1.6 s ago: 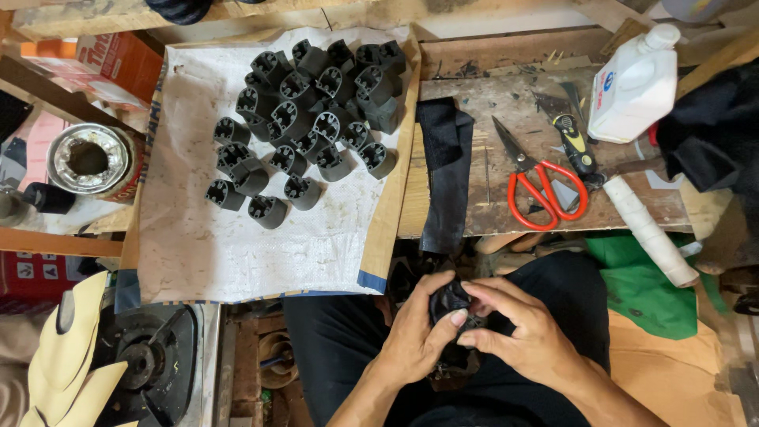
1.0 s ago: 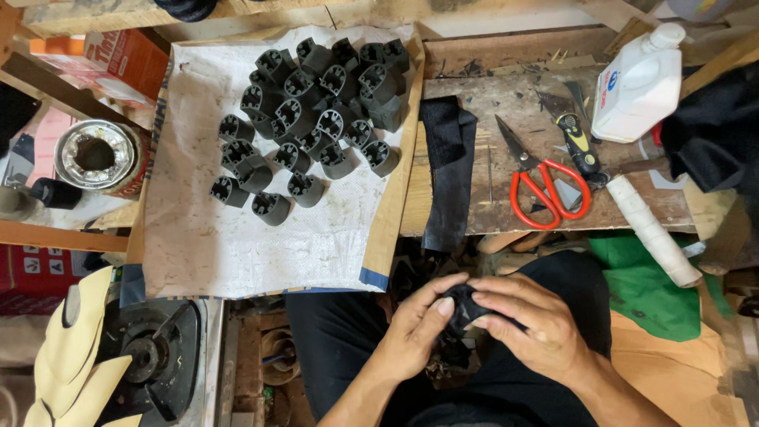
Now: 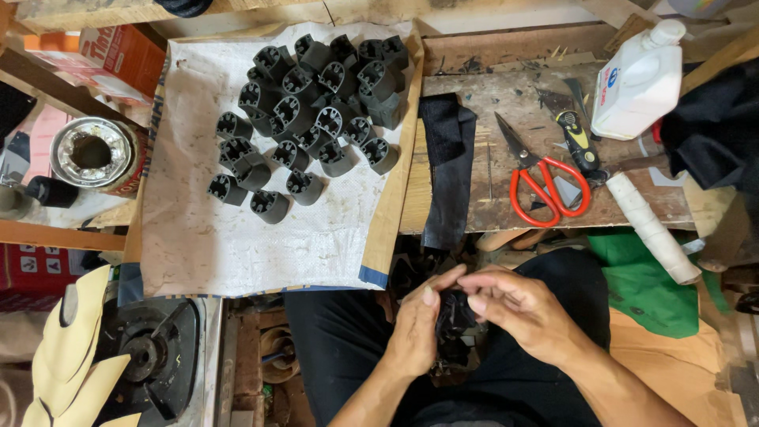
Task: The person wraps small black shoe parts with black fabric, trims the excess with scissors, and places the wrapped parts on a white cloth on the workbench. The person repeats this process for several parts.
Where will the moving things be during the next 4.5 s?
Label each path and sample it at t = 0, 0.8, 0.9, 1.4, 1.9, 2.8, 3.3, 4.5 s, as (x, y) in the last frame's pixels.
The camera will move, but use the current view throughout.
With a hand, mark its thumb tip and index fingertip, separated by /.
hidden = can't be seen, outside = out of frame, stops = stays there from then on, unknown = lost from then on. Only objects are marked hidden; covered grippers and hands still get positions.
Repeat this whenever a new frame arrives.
black fabric-wrapped heel block: (454, 308) (463, 305) (461, 307) (463, 300) (468, 295) (464, 292) (653, 365) hidden
left hand: (429, 289)/(458, 267) (449, 308)/(463, 271) (449, 317)/(457, 274) (464, 329)/(455, 265) (470, 321)/(466, 274) (453, 300)/(459, 275) (427, 284)/(433, 261) (392, 168)/(379, 125)
right hand: (479, 303)/(464, 286) (476, 296)/(465, 283) (475, 297)/(464, 286) (486, 287)/(477, 271) (470, 305)/(464, 265) (458, 321)/(457, 287) (645, 328)/(648, 322) (444, 158)/(443, 137)

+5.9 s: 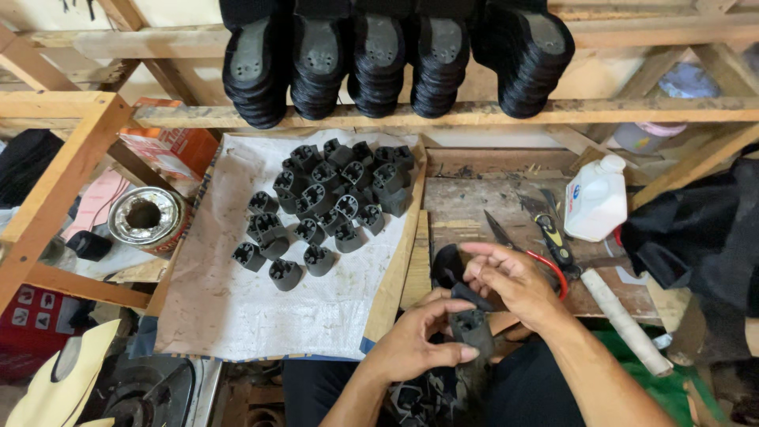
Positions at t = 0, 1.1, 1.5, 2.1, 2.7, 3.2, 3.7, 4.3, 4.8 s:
black plastic heel block: (471, 332) (377, 330) (386, 253) stops
black fabric strip: (457, 279) (488, 311) (522, 357) (470, 347) (447, 341) (438, 314) (445, 322) (448, 326) (452, 332)
red-handled scissors: (525, 253) (525, 253) (525, 253) (525, 253) (516, 261) (517, 360) (508, 378) (514, 382) (506, 377)
left hand: (472, 357)/(478, 314) (374, 357)/(390, 317) (388, 273)/(380, 231) (453, 375)/(451, 334) (438, 345)/(442, 350) (433, 308)/(436, 315) (445, 320)/(447, 326) (446, 326)/(452, 325) (454, 337)/(460, 337)
right hand: (477, 268)/(465, 249) (605, 288)/(590, 281) (634, 358)/(609, 346) (478, 346)/(481, 345) (527, 291)/(533, 267) (527, 383)/(515, 379) (519, 378)/(501, 390) (518, 410)/(512, 401) (512, 394)/(501, 392)

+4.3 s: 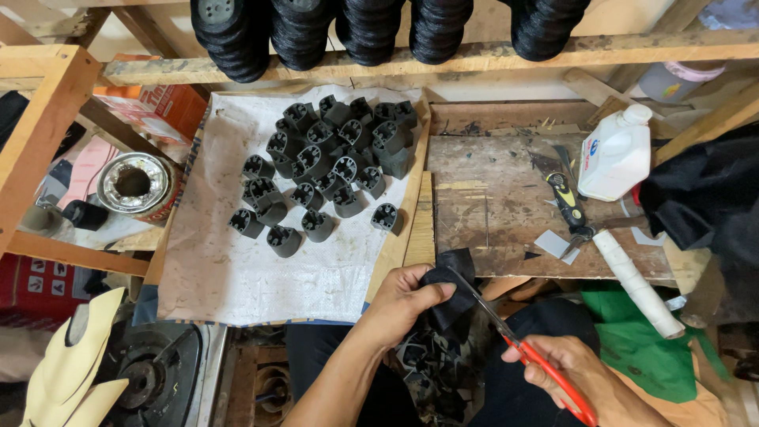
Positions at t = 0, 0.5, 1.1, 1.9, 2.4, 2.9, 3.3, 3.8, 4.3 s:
black plastic heel block: (387, 218) (387, 218) (387, 218) (390, 219) (436, 267) (452, 287) (455, 289) stops
black fabric strip: (451, 291) (455, 297) (470, 294) (483, 310) (485, 317) (486, 317) (488, 319) (490, 319) (493, 323)
red-handled scissors: (518, 344) (510, 339) (516, 238) (524, 233) stops
left hand: (450, 290)/(456, 289) (457, 301)/(464, 301) (472, 302)/(471, 305) (386, 240)/(383, 201) (436, 284)/(434, 243) (449, 307)/(448, 262) (455, 310)/(452, 263) (459, 312)/(457, 264) (471, 317)/(462, 268)
right hand: (521, 370)/(515, 361) (515, 354)/(505, 352) (514, 257)/(539, 251) (511, 309)/(506, 301) (491, 309)/(487, 304) (482, 295)/(484, 296) stops

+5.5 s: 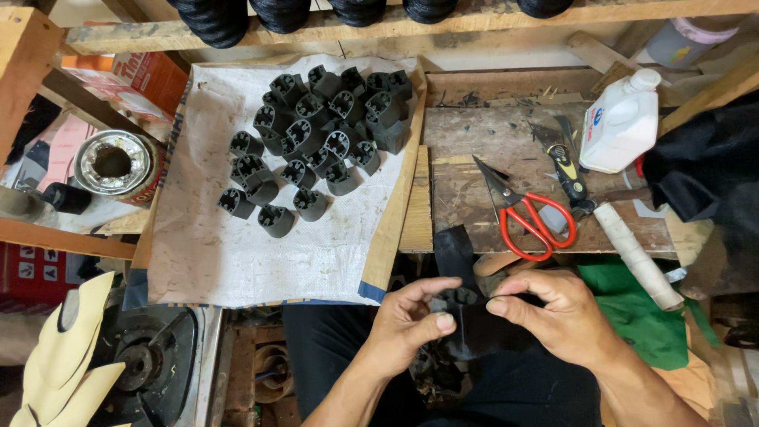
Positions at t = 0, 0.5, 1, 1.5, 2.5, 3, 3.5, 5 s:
black plastic heel block: (457, 308) (461, 308) (449, 300) (448, 323) (457, 311) (436, 309) (443, 333) (451, 317)
black fabric strip: (480, 320) (483, 322) (478, 325) (481, 332) (490, 333) (474, 333) (475, 338) (477, 327)
left hand: (452, 323)/(457, 287) (451, 311)/(458, 268) (453, 332)/(445, 275) (442, 357)/(452, 301) (465, 348)/(448, 286) (443, 339)/(436, 295) (435, 357)/(456, 314) (449, 338)/(447, 285)
right hand: (493, 307)/(497, 300) (490, 303)/(496, 295) (507, 326)/(516, 317) (504, 320)/(507, 313) (478, 330)/(488, 324) (502, 326)/(509, 320) (487, 322)/(493, 320) (486, 350)/(491, 332)

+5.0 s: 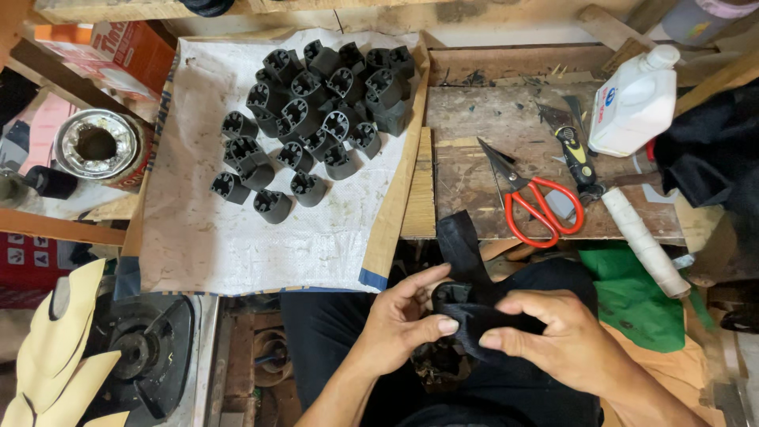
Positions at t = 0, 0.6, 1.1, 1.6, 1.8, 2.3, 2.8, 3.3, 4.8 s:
black plastic heel block: (453, 304) (467, 304) (445, 258) (437, 250) (432, 241) (430, 237) (424, 241) (434, 248) (437, 252)
black fabric strip: (479, 314) (491, 319) (474, 266) (458, 250) (454, 245) (454, 242) (452, 242) (457, 244) (458, 244)
red-handled scissors: (530, 193) (530, 193) (530, 193) (529, 196) (531, 235) (498, 341) (499, 341) (490, 336) (492, 337)
left hand: (451, 325)/(448, 271) (454, 322)/(456, 269) (447, 271)/(441, 233) (429, 254)/(426, 227) (425, 246)/(420, 219) (427, 244)/(417, 213) (423, 249)/(412, 218) (431, 259)/(422, 227) (433, 265)/(425, 232)
right hand: (489, 337)/(494, 319) (489, 309)/(504, 305) (513, 228)/(516, 220) (541, 217)/(549, 195) (533, 269)/(523, 252) (511, 377)/(491, 358) (498, 377)/(490, 353) (497, 339)/(478, 339) (504, 362)/(487, 356)

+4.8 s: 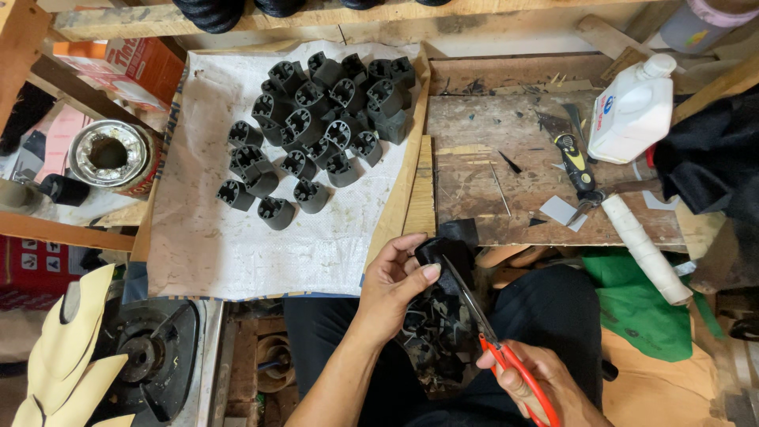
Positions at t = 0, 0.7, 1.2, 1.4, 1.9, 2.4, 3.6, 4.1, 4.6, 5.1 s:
black plastic heel block: (438, 259) (441, 260) (436, 253) (429, 253) (420, 254) (424, 272) (450, 281) (455, 299) (468, 308) (467, 322)
red-handled scissors: (493, 344) (484, 327) (479, 317) (478, 319) (475, 321) (468, 309) (529, 208) stops
left hand: (434, 271)/(427, 239) (442, 273)/(436, 243) (436, 267)/(430, 236) (429, 268)/(425, 236) (420, 270)/(415, 238) (428, 285)/(432, 252) (451, 306)/(445, 256) (458, 328)/(459, 276) (464, 340)/(465, 284) (455, 341)/(464, 299)
right hand: (505, 369)/(490, 363) (488, 353)/(480, 346) (490, 342)/(468, 332) (484, 342)/(474, 338) (481, 345)/(472, 340) (477, 330)/(463, 334) (463, 312)/(468, 283) (468, 313)/(477, 305) (482, 337)/(486, 273) (467, 350)/(466, 298)

